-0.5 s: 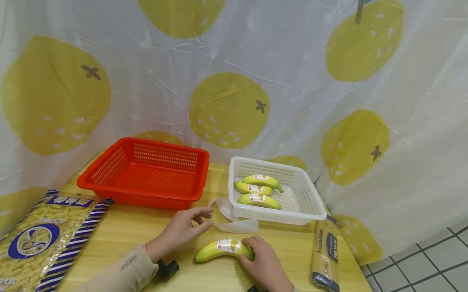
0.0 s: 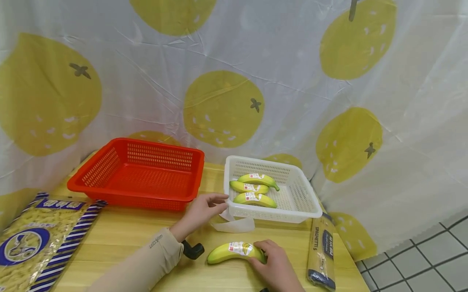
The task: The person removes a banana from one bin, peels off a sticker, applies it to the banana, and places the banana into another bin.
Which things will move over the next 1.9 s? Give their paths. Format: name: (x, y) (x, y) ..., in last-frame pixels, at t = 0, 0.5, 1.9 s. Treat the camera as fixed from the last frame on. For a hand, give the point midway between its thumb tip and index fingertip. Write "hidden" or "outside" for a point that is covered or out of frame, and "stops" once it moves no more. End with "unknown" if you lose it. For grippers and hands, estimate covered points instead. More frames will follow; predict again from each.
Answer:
yellow banana with sticker: (235, 251) (242, 248) (253, 204)
right hand: (245, 253) (253, 250) (264, 204)

